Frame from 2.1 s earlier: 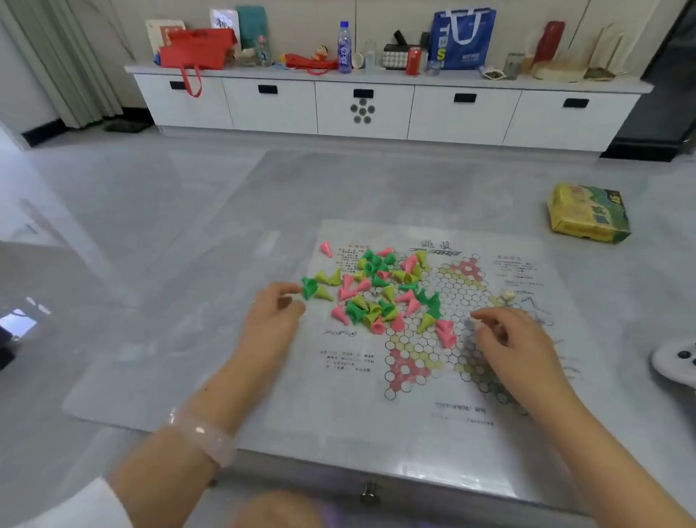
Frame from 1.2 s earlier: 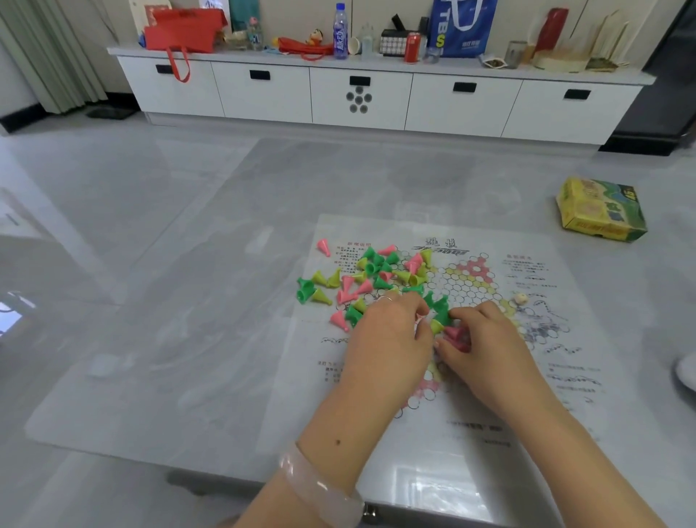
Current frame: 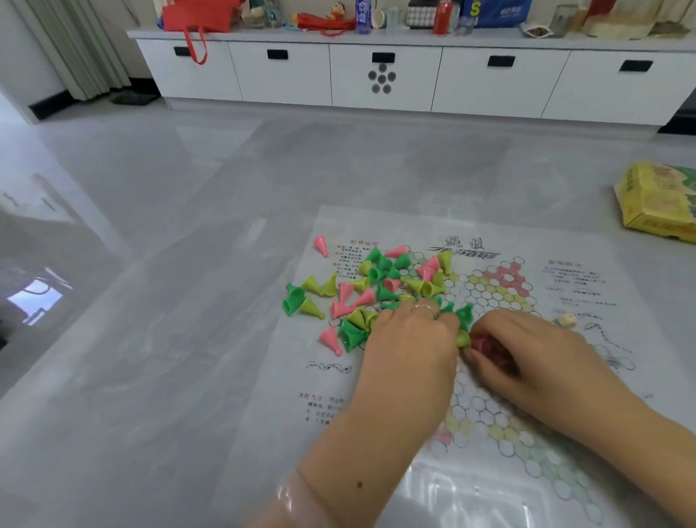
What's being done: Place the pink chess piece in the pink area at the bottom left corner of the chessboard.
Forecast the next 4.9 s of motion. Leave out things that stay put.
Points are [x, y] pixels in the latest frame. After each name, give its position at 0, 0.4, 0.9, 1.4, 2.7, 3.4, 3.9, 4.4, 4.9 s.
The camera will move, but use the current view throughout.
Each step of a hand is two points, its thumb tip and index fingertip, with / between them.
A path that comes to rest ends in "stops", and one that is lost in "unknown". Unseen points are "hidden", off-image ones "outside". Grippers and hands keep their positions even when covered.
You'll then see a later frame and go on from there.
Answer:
pink cone chess piece: [484, 346] [486, 351] [518, 345] [548, 352] [510, 355] [435, 427] [400, 465] [395, 469] [395, 469]
pink cone chess piece: [496, 416] [496, 416] [496, 416] [496, 416] [496, 416] [496, 416] [496, 416] [496, 416] [499, 383]
left hand: [444, 364]/[448, 346] [440, 336]/[441, 326] [422, 340]/[439, 323] [408, 337]/[434, 323] [455, 356]/[467, 335] [415, 352]/[422, 347] [406, 322]/[400, 325] [408, 312]/[403, 312] [391, 317]/[398, 302]
right hand: [466, 355]/[479, 357] [481, 359]/[471, 352] [516, 350]/[497, 342] [545, 365]/[524, 348] [502, 358]/[492, 343] [429, 428]/[419, 424] [383, 466]/[382, 450] [380, 473]/[378, 448] [485, 367]/[485, 347]

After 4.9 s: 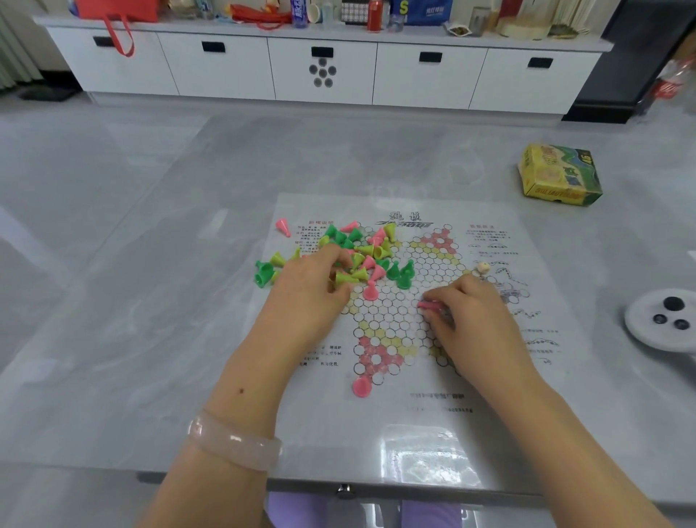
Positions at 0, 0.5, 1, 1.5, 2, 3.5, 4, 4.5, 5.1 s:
pink cone chess piece: [431, 307] [434, 284] [452, 283] [457, 285] [455, 284] [467, 289] [419, 304] [404, 323] [378, 367]
pink cone chess piece: hidden hidden hidden hidden hidden hidden hidden [303, 282] [238, 250]
left hand: [349, 274]/[354, 263] [255, 279]/[254, 270] [305, 265]/[325, 247] [288, 266]/[307, 249] [283, 231]/[295, 217] [311, 246]/[315, 252] [365, 206]/[372, 231] [292, 265]/[280, 295] [246, 232]/[239, 249]
right hand: [424, 306]/[425, 293] [431, 287]/[423, 279] [445, 289]/[440, 281] [449, 292]/[443, 286] [446, 290]/[442, 284] [458, 296]/[454, 288] [411, 305]/[410, 302] [400, 319]/[396, 318] [373, 365]/[369, 368]

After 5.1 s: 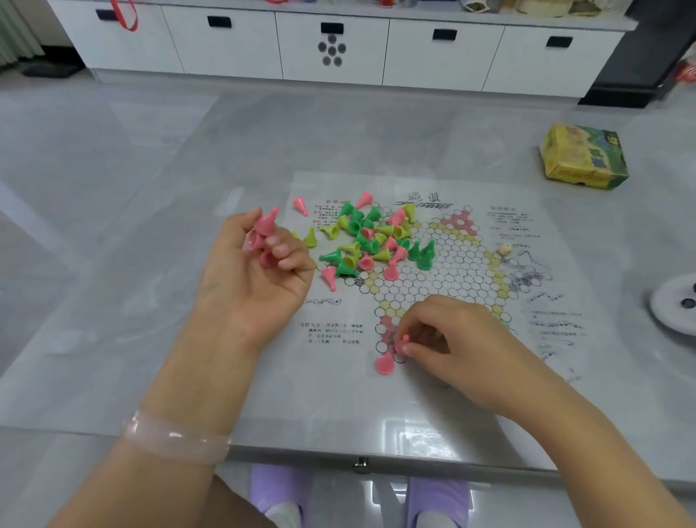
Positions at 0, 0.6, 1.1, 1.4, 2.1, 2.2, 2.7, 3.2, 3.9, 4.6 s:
pink cone chess piece: [266, 223] [305, 241] [383, 283] [378, 285] [383, 342] stops
pink cone chess piece: hidden hidden hidden hidden hidden hidden [343, 259] [384, 281] [404, 292] [423, 339]
pink cone chess piece: hidden hidden hidden hidden hidden hidden hidden hidden [359, 304] [321, 260]
left hand: [272, 206]/[266, 223] [306, 236]/[307, 253] [379, 273]/[381, 289] [377, 269]/[381, 287] [342, 258]/[336, 264] [344, 257]/[337, 263] [350, 258]/[343, 263] [381, 275]/[378, 269] [379, 271]/[383, 279] [338, 266]/[348, 253]
right hand: [396, 343]/[394, 347] [391, 358]/[391, 358] [383, 279]/[379, 267] [381, 277]/[374, 274] [376, 330]/[375, 338] [376, 331]/[375, 338] [377, 332]/[375, 335] [386, 271]/[379, 264] [406, 294]/[399, 291] [418, 340]/[417, 340]

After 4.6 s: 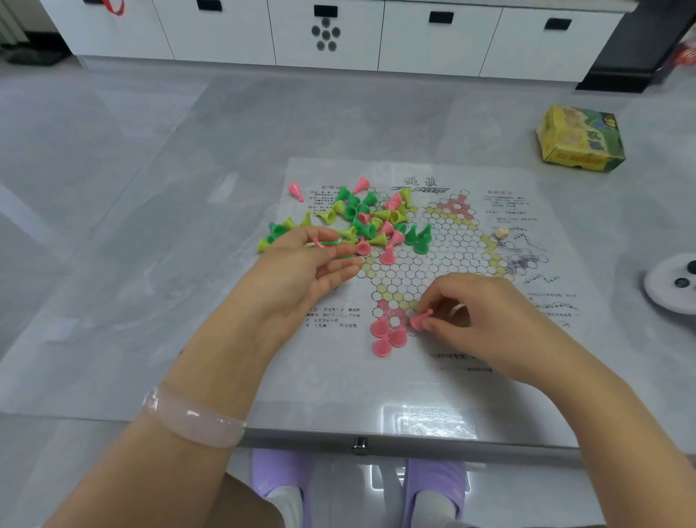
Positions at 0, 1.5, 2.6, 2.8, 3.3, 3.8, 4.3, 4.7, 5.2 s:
pink cone chess piece: [318, 244] [401, 259] [474, 222] [476, 220] [470, 221] [451, 234] [407, 281] [399, 291] [395, 309]
pink cone chess piece: hidden hidden hidden hidden [371, 186] [330, 241] [305, 232] [290, 233] [298, 236]
left hand: [335, 250]/[344, 236] [414, 261]/[395, 270] [376, 231]/[404, 218] [385, 232]/[402, 225] [363, 183]/[370, 177] [317, 231]/[324, 223] [300, 228]/[302, 219] [283, 234]/[287, 221] [291, 234]/[295, 222]
right hand: [415, 322]/[414, 322] [402, 270]/[394, 268] [470, 214]/[468, 214] [470, 214]/[466, 213] [467, 213]/[464, 215] [450, 224]/[446, 224] [405, 273]/[401, 276] [399, 292]/[390, 290] [396, 295]/[390, 304]

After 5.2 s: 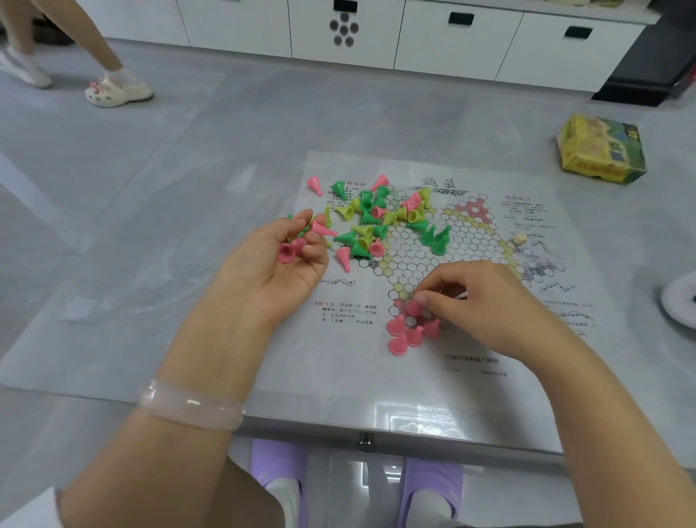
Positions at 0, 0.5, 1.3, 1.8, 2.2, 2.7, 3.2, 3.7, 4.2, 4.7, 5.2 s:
pink cone chess piece: [323, 230] [323, 228] [378, 246] [393, 245] [413, 275] [395, 304] stops
pink cone chess piece: hidden hidden hidden hidden hidden [310, 236] [312, 240] [366, 251] [408, 260] [462, 275] [450, 318]
yellow-green cone chess piece: hidden hidden hidden hidden [326, 268] [313, 279] stops
left hand: [313, 227]/[318, 216] [312, 227]/[318, 214] [372, 247]/[376, 230] [394, 253]/[397, 231] [323, 246]/[335, 224] [335, 238]/[340, 228] [320, 231]/[334, 225] [357, 248]/[365, 230] [388, 228]/[380, 246] [346, 239]/[340, 237] [356, 211]/[350, 209]
right hand: [415, 294]/[409, 303] [413, 303]/[409, 313] [412, 250]/[400, 254] [409, 237]/[400, 247] [414, 254]/[416, 270] [400, 288]/[400, 303] [392, 291]/[398, 305] [394, 247]/[388, 250] [401, 264]/[400, 268] [455, 269]/[457, 270] [447, 312]/[441, 312]

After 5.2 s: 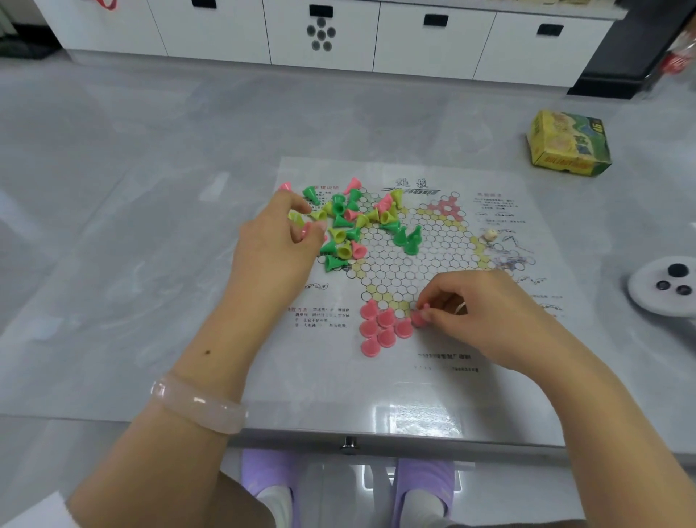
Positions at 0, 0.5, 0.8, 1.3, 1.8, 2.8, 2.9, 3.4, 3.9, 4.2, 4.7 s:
pink cone chess piece: [303, 232] [304, 232] [308, 232] [378, 252] [393, 263] [402, 311] stops
pink cone chess piece: hidden hidden hidden hidden hidden hidden hidden [340, 245] [367, 264] [394, 244] [423, 232]
left hand: [323, 215]/[317, 213] [321, 222]/[318, 227] [325, 223]/[322, 227] [379, 220]/[389, 256] [353, 228]/[374, 239] [318, 254]/[342, 240] [317, 255]/[342, 240] [343, 248]/[354, 234] [373, 250]/[385, 247] [341, 223]/[355, 223] [352, 201]/[356, 201]
right hand: [418, 311]/[412, 312] [415, 315]/[409, 317] [415, 319]/[409, 312] [392, 242]/[377, 243] [401, 249]/[392, 254] [400, 294]/[398, 303] [399, 295]/[397, 303] [406, 278]/[401, 283] [371, 262]/[363, 261] [398, 234]/[395, 239] [430, 217]/[420, 228]

